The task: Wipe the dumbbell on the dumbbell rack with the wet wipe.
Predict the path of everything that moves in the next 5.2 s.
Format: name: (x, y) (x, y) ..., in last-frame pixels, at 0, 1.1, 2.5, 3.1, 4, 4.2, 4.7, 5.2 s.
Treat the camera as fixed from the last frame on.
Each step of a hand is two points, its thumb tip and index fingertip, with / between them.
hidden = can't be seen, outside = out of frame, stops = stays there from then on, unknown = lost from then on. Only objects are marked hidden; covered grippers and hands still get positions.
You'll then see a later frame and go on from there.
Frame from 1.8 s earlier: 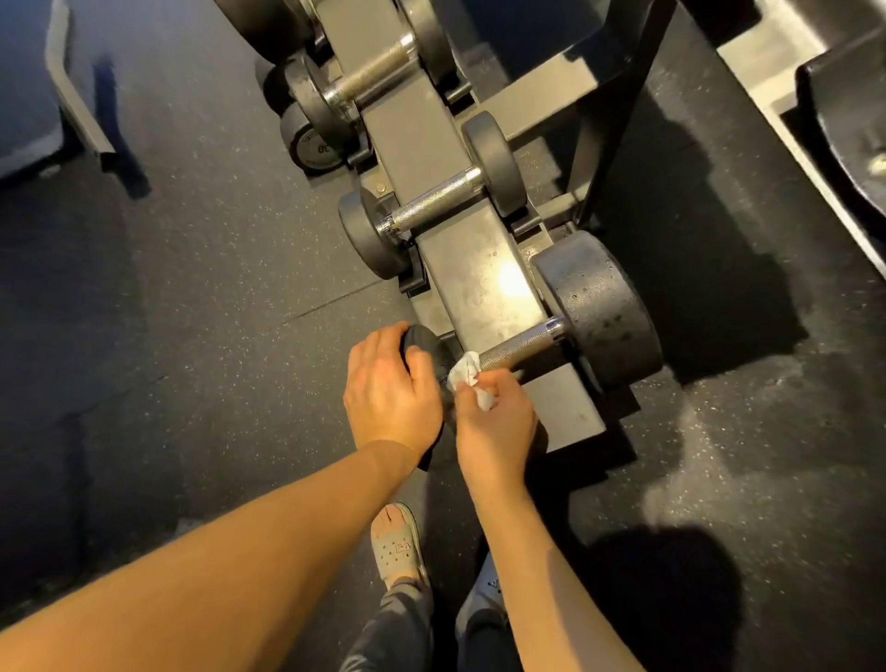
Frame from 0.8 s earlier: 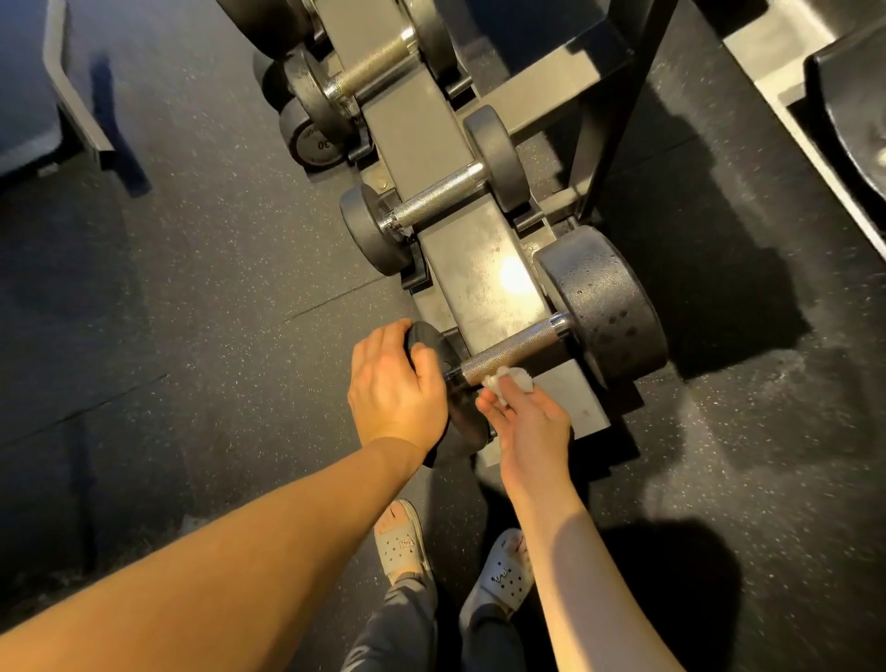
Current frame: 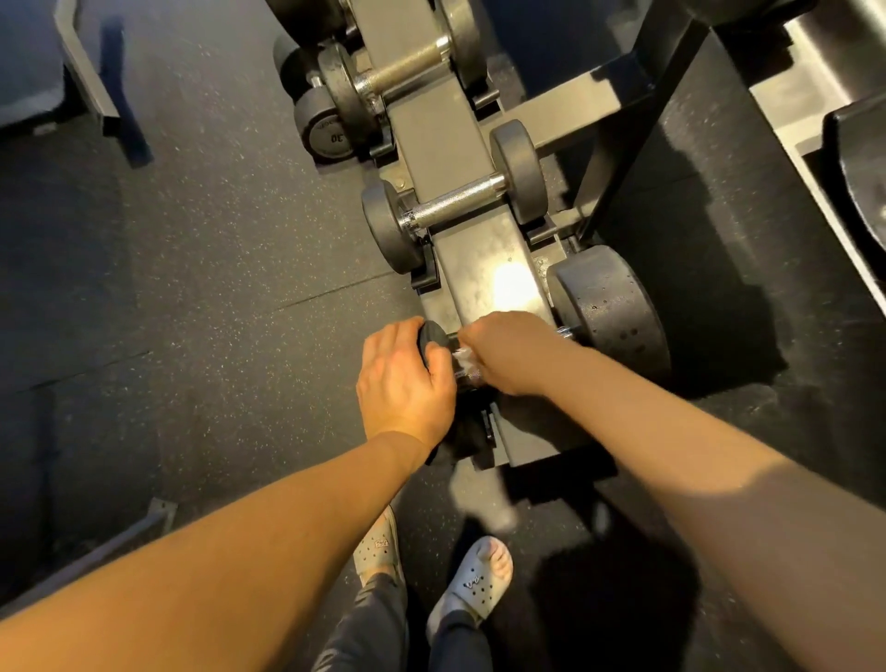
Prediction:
white wet wipe: (467, 364) (494, 398) (519, 361) (512, 323) (543, 339) (559, 321) (564, 328) (571, 341)
left hand: (430, 342)/(422, 322) (428, 345)/(422, 323) (427, 341)/(419, 320) (499, 305)/(512, 308) (529, 338)/(545, 330) (543, 316)/(556, 335) (554, 321)/(564, 326) (564, 345)/(564, 340)
right hand: (480, 358)/(475, 346) (489, 409)/(483, 413) (533, 378)/(523, 355) (632, 293)/(612, 296) (622, 240)/(607, 246) stops

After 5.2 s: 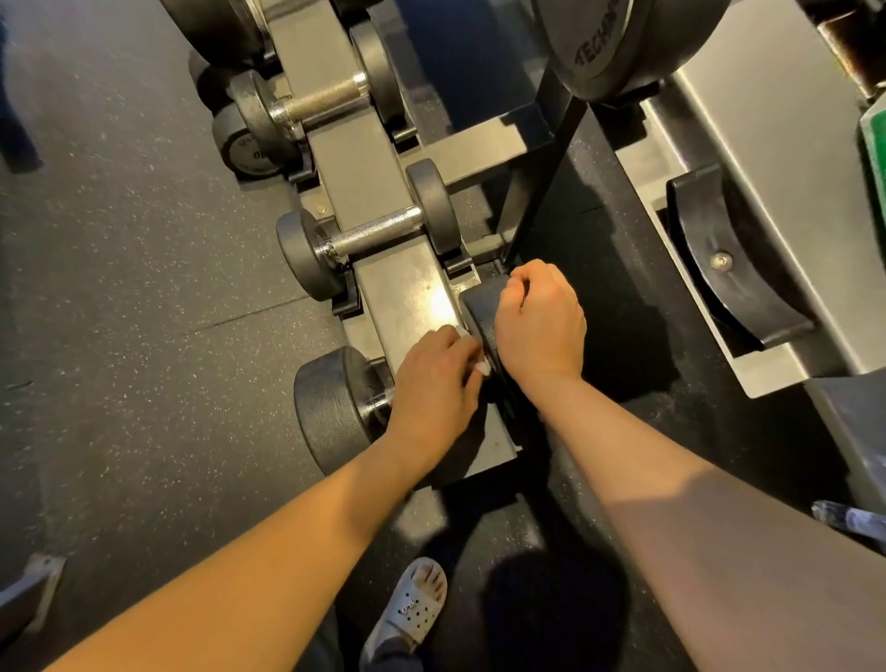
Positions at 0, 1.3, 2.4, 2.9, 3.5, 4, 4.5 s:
white wet wipe: (482, 367) (468, 370) (462, 364) (461, 371) hidden hidden (449, 356)
left hand: (475, 371)/(475, 367) (461, 336)/(466, 348) (463, 338)/(444, 366) (444, 369)/(434, 374) (437, 385)/(427, 373) (424, 392)/(409, 383) (421, 358)/(427, 368)

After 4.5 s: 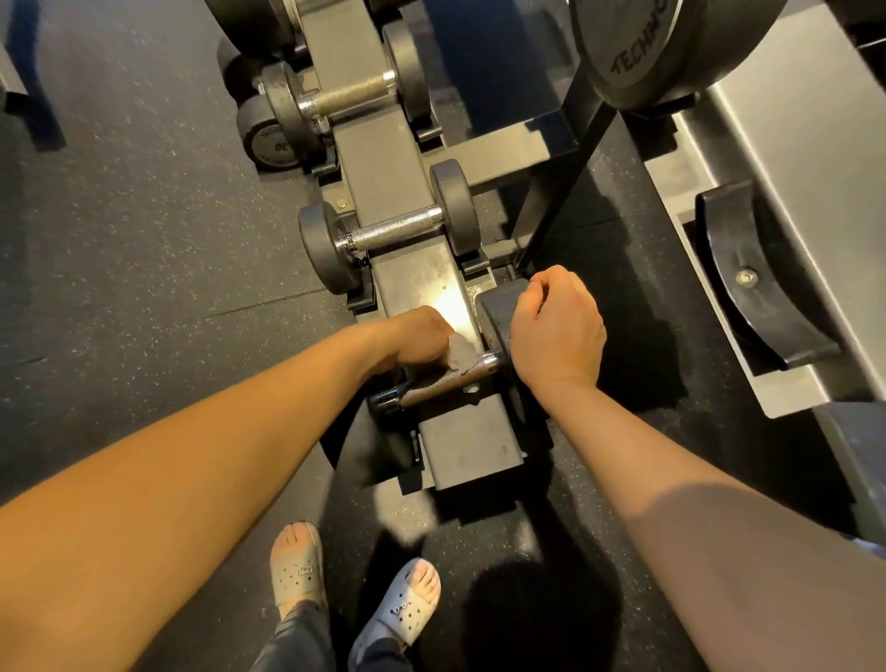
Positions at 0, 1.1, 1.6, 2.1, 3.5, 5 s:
white wet wipe: (461, 356) (498, 385) (438, 341) (372, 292) (351, 232) (348, 237)
left hand: (433, 357)/(438, 367) (480, 395)/(485, 375) (405, 394)/(402, 377) (384, 300)/(383, 295) (296, 202)/(323, 209) (298, 204)/(324, 209)
right hand: (540, 282)/(530, 291) (538, 283)/(529, 291) (538, 282)/(528, 296) (398, 274)/(403, 252) (354, 226)/(345, 222) (352, 218)/(353, 226)

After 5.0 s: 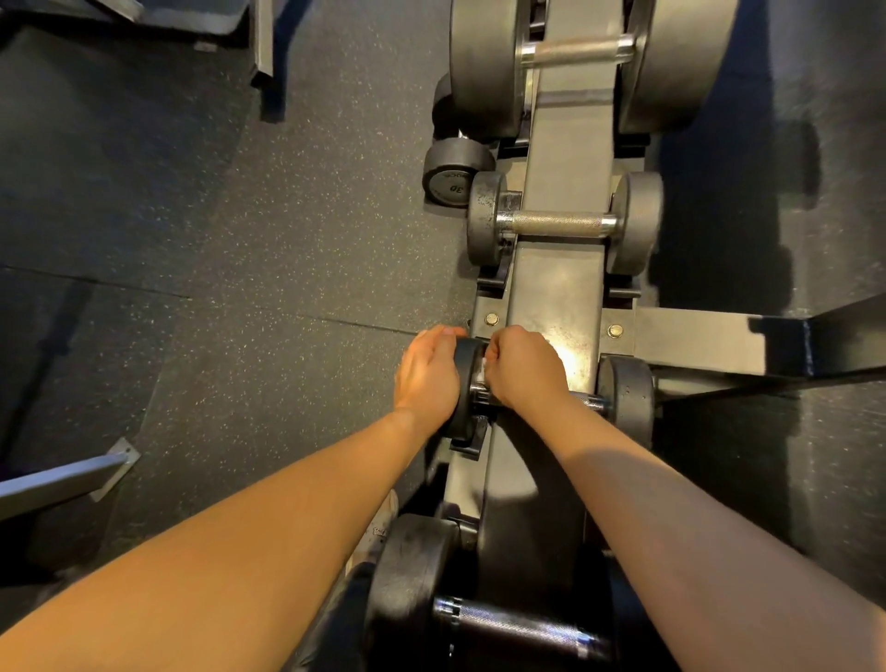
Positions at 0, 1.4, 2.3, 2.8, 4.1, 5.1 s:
white wet wipe: (483, 371) (487, 375) (532, 392) (560, 403) (591, 392) (582, 417)
left hand: (449, 330)/(472, 334) (445, 336)/(471, 339) (446, 333)/(469, 339) (441, 333)/(465, 335) (580, 419)/(583, 408) (538, 445)/(568, 424)
right hand: (496, 355)/(493, 361) (497, 369)/(500, 393) (562, 384)/(556, 369) (602, 451)/(600, 449) (672, 350)/(638, 360) (623, 337)/(622, 347)

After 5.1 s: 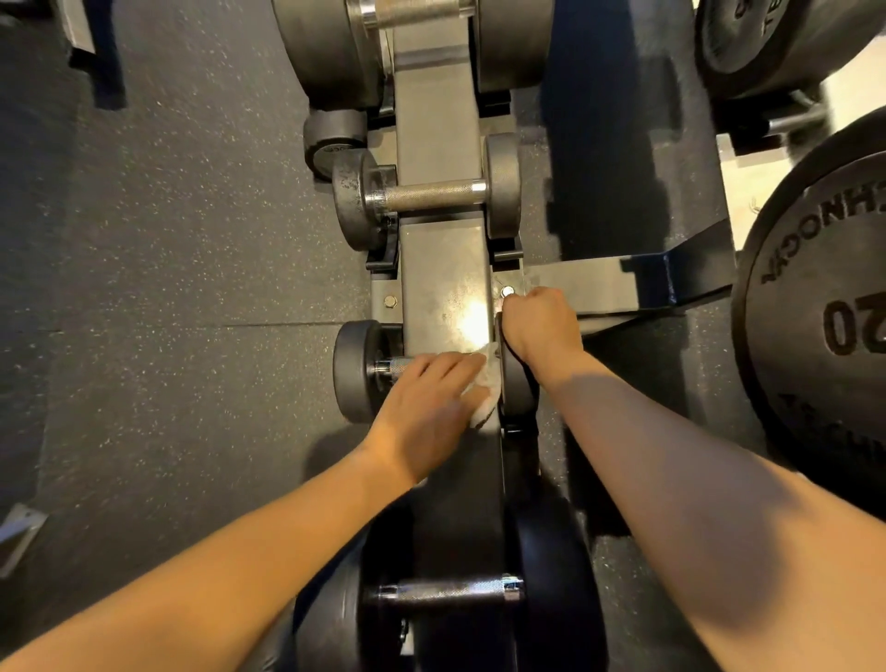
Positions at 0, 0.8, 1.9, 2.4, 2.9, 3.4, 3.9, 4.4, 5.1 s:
white wet wipe: (486, 384) (459, 349) (486, 340) (479, 381) (431, 340) (407, 359) (409, 374) (401, 374) (487, 354)
left hand: (451, 418)/(475, 394) (444, 339)/(438, 341) (482, 388)/(488, 362) (483, 348)/(478, 371) (425, 328)/(419, 324) (393, 387)/(384, 372) (377, 395)/(378, 386) (392, 371)/(381, 356) (480, 349)/(472, 368)

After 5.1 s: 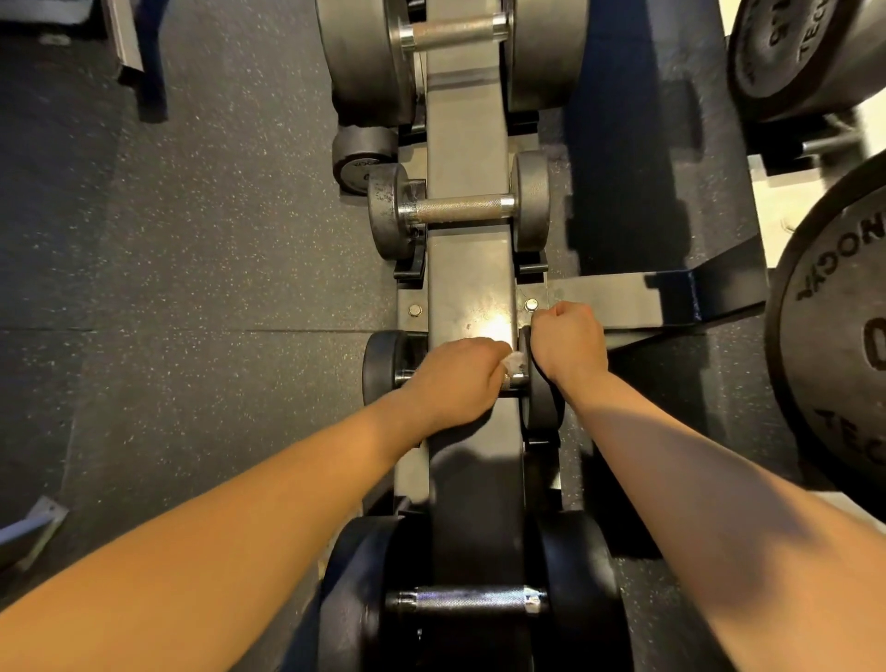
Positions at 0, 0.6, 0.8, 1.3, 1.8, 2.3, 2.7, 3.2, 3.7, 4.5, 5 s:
white wet wipe: (511, 364) (448, 310) (447, 277) (450, 262) (424, 226) (439, 211) (420, 168) (419, 166) (420, 240) (414, 199) (426, 212)
left hand: (505, 360)/(496, 378) (454, 283)/(445, 300) (446, 272)/(440, 272) (406, 269)/(402, 156) (400, 253)/(407, 154) (401, 250)/(407, 150) (402, 251)/(410, 157) (402, 250)/(409, 153) (403, 252)/(407, 150) (406, 252)/(408, 150) (403, 251)/(408, 157)
right hand: (543, 317)/(542, 332) (528, 301)/(534, 309) (443, 263)/(446, 265) (455, 271)/(452, 263) (417, 238)/(422, 232) (424, 217)/(425, 221) (433, 172)/(435, 162) (424, 188)/(420, 175) (427, 241)/(417, 234) (412, 221)/(411, 218) (414, 215)/(415, 217)

